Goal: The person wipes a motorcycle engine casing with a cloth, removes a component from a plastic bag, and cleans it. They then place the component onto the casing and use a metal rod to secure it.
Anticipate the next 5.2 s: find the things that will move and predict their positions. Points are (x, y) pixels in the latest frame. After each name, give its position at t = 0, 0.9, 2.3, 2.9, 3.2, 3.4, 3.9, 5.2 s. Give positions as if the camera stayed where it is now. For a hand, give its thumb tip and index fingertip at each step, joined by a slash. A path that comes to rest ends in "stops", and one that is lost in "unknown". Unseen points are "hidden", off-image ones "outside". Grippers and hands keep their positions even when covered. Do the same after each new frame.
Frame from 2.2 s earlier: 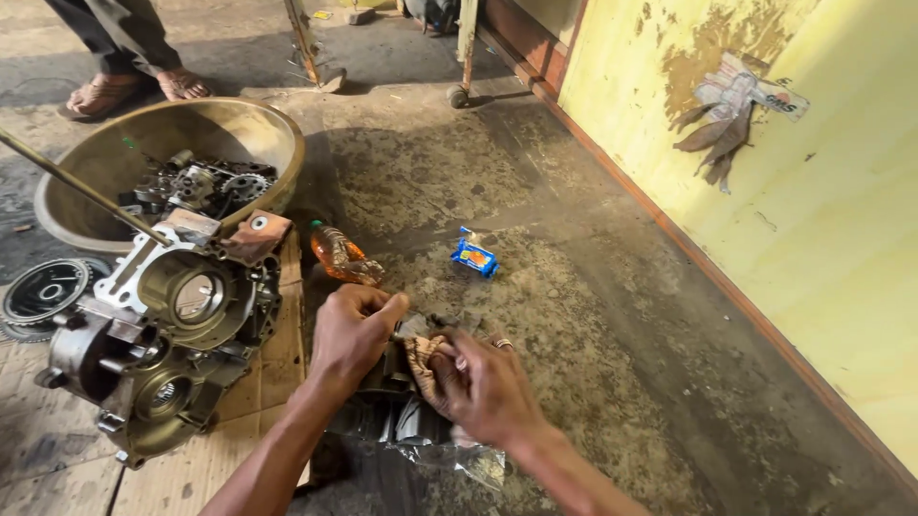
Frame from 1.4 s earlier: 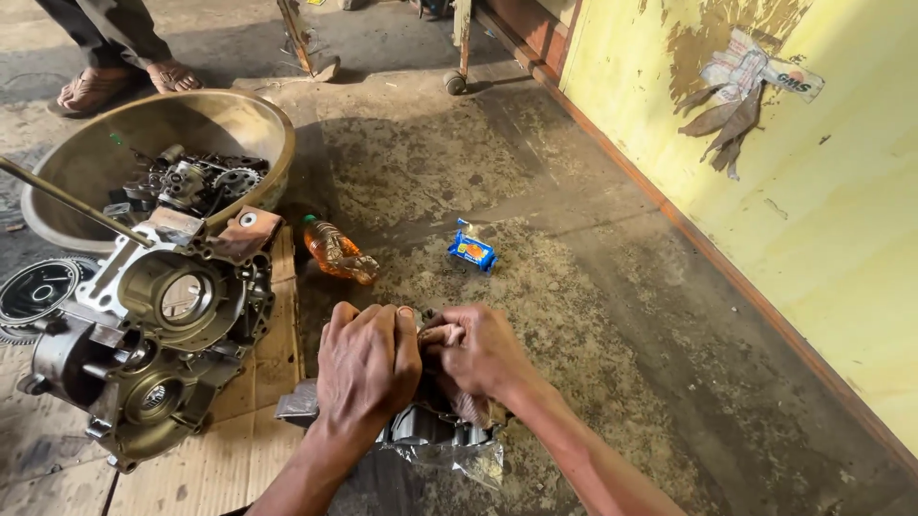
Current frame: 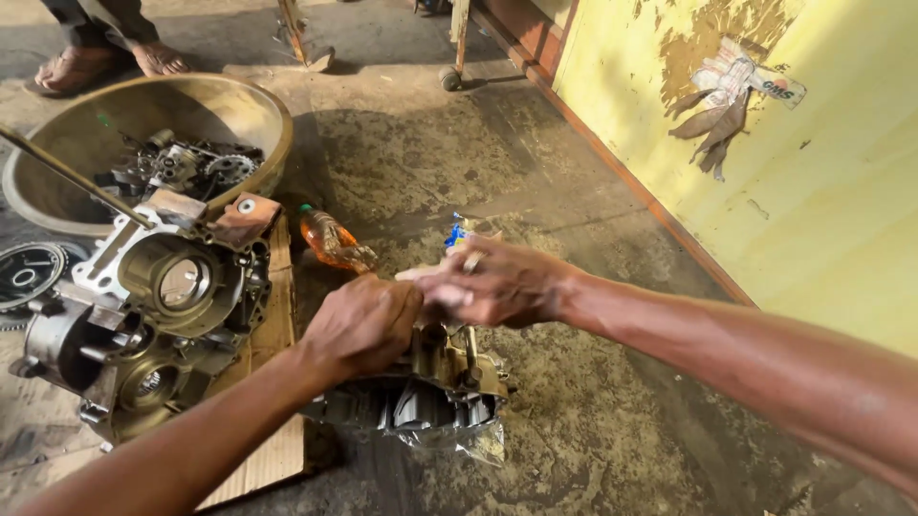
metal engine side cover with green cap: (409, 376) (400, 358) (393, 354) (399, 361) (400, 364) (401, 366) (400, 364) (405, 358)
pink cloth rag: (438, 284) (505, 393) (466, 402) (434, 462) (432, 443) (439, 428) (448, 446) (368, 443)
left hand: (403, 301)/(395, 311) (391, 278)/(384, 290) (419, 267)/(382, 276) (432, 316)/(374, 296) (434, 320)/(376, 299) (433, 317)/(374, 297) (426, 312)/(366, 295) (406, 313)/(367, 293)
right hand: (466, 295)/(470, 300) (493, 344)/(472, 320) (483, 415)/(458, 365) (451, 460)/(427, 430) (442, 454)/(425, 425) (440, 427)/(432, 408) (451, 439)/(447, 421) (382, 458)/(355, 443)

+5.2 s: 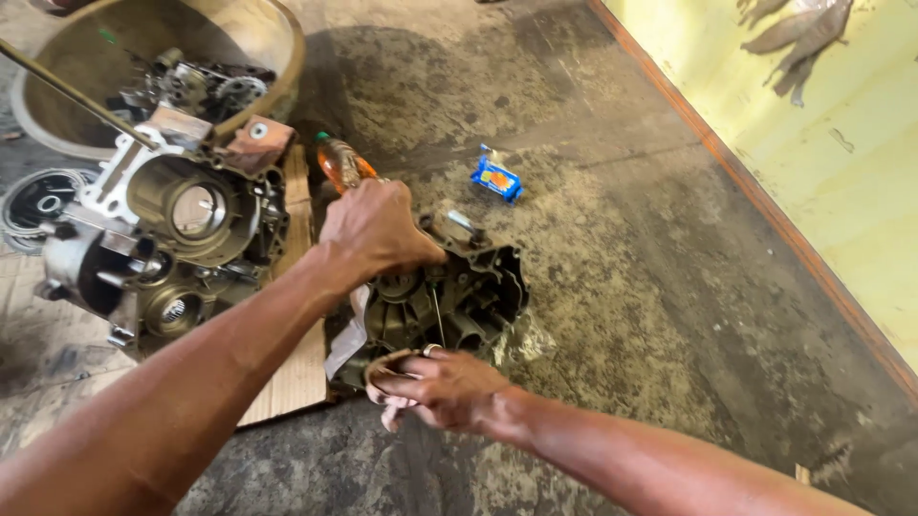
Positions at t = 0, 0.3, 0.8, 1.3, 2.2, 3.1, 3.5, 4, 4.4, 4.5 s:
metal engine side cover with green cap: (430, 304) (416, 311) (471, 255) (461, 259) (384, 292) (409, 300) (398, 289) (398, 298) stops
pink cloth rag: (392, 387) (454, 355) (603, 264) (560, 280) (441, 294) (426, 208) (489, 244) (443, 251) (475, 221) (457, 241)
left hand: (431, 256)/(388, 233) (421, 253)/(387, 239) (390, 220)/(375, 199) (396, 229)/(393, 217) (373, 152)/(375, 194) (414, 179)/(395, 196) (408, 190)/(368, 178) (420, 197)/(396, 192) (432, 196)/(398, 198) (430, 193)/(399, 197)
right hand: (406, 402)/(378, 387) (464, 368)/(454, 356) (575, 250)/(559, 211) (503, 265)/(534, 230) (378, 322)/(426, 260) (369, 317)/(353, 284) (469, 282)/(469, 280) (445, 286)/(453, 249) (465, 242)/(477, 230) (463, 259)/(470, 241)

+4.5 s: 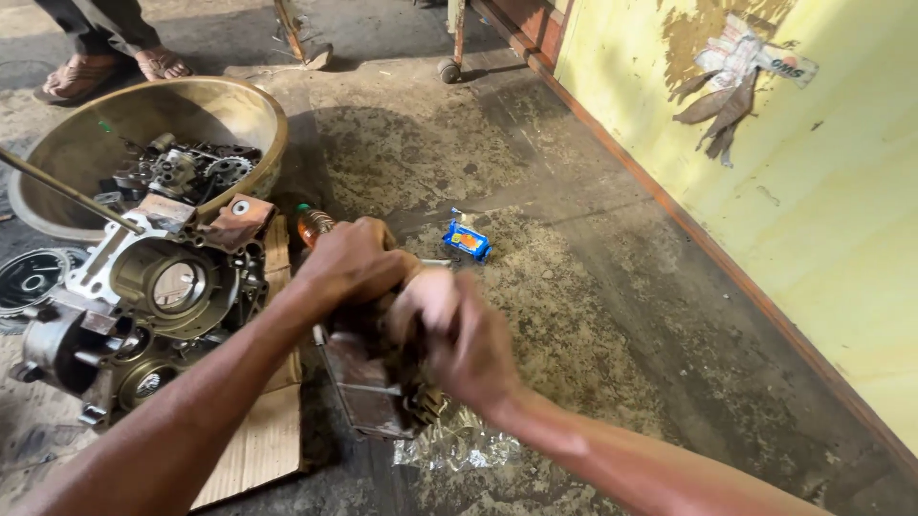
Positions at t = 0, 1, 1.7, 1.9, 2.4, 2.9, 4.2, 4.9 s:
metal engine side cover with green cap: (376, 358) (382, 386) (376, 407) (378, 398) (385, 393) (381, 394) (378, 399) (399, 403)
pink cloth rag: (427, 301) (498, 426) (434, 337) (478, 376) (467, 365) (455, 475) (402, 429) (491, 316)
left hand: (402, 259)/(376, 262) (334, 303)/(339, 288) (365, 330)/(353, 291) (373, 332)/(349, 295) (385, 325)/(358, 289) (376, 322)/(341, 283) (376, 320)/(347, 304) (388, 293)/(379, 285)
right hand: (433, 318)/(440, 301) (492, 436)/(490, 440) (462, 354)/(453, 361) (487, 399)/(489, 395) (473, 381)/(466, 374) (447, 498)/(465, 496) (392, 413)/(400, 430) (490, 325)/(493, 309)

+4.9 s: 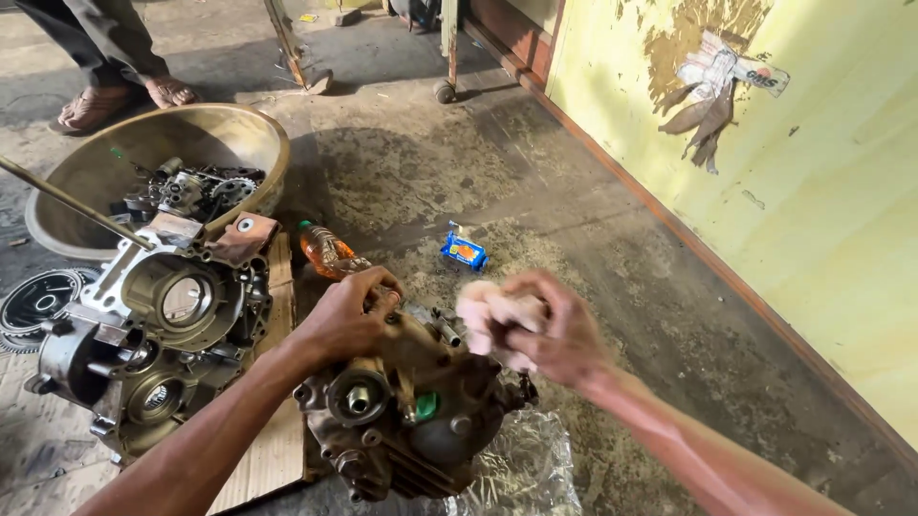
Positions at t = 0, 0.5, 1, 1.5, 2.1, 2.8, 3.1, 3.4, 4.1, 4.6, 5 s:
metal engine side cover with green cap: (409, 406) (428, 399) (435, 401) (430, 396) (423, 397) (397, 402) (400, 399) (392, 402) (398, 401) (408, 394) (409, 394)
pink cloth rag: (495, 318) (476, 279) (472, 248) (425, 283) (418, 282) (498, 380) (494, 377) (489, 381) (482, 364) (503, 325) (484, 349)
left hand: (396, 300)/(388, 293) (388, 247)/(421, 283) (399, 243)/(425, 276) (405, 240)/(409, 288) (392, 239)/(396, 266) (415, 316)/(394, 313) (413, 315)/(395, 307) (403, 314)/(383, 312) stops
right hand: (494, 327)/(497, 312) (476, 292)/(468, 287) (451, 273)/(441, 267) (461, 321)/(431, 297) (455, 302)/(427, 290) (530, 406)/(513, 382) (523, 401)/(511, 370) (521, 394)/(508, 373) (483, 364)/(470, 325) (536, 321)/(520, 302) (503, 341)/(507, 339)

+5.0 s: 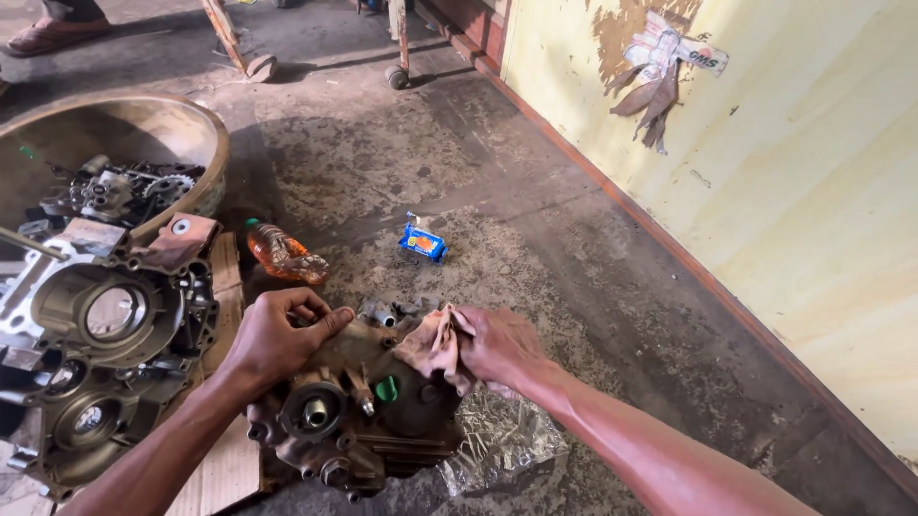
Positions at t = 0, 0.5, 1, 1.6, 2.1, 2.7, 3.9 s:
pink cloth rag: (436, 347) (511, 298) (468, 325) (477, 352) (493, 360) (460, 242) (361, 320)
left hand: (347, 318)/(326, 324) (340, 319)/(319, 326) (342, 318)/(322, 324) (338, 319)/(318, 326) (358, 316)/(335, 319) (352, 315)/(329, 323) (338, 293)/(332, 303)
right hand: (456, 337)/(459, 334) (507, 295)/(518, 299) (480, 332)/(464, 333) (461, 333)/(445, 329) (479, 327)/(478, 329) (462, 219)/(452, 218) (353, 364)/(359, 342)

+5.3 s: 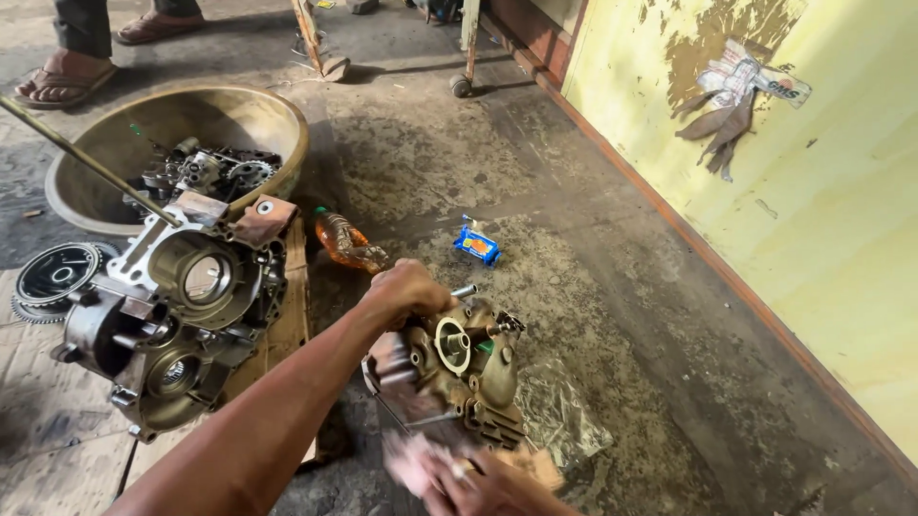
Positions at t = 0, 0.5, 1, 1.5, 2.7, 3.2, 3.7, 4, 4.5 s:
metal engine side cover with green cap: (445, 373) (429, 368) (437, 381) (456, 403) (244, 80) (257, 52) (248, 89) stops
pink cloth rag: (427, 463) (540, 449) (516, 461) (565, 401) hidden hidden (466, 256) (419, 242) (488, 260)
left hand: (461, 306)/(429, 314) (437, 309)/(412, 310) (445, 320)/(421, 329) (477, 341)/(466, 342) (262, 87)/(243, 56) (288, 71)/(242, 54) (359, 108)/(351, 131) (410, 205)/(422, 221) (484, 240)/(501, 249)
right hand: (463, 503)/(455, 497) (525, 415)/(510, 408) (497, 418)/(483, 412) (576, 385)/(572, 382) unknown

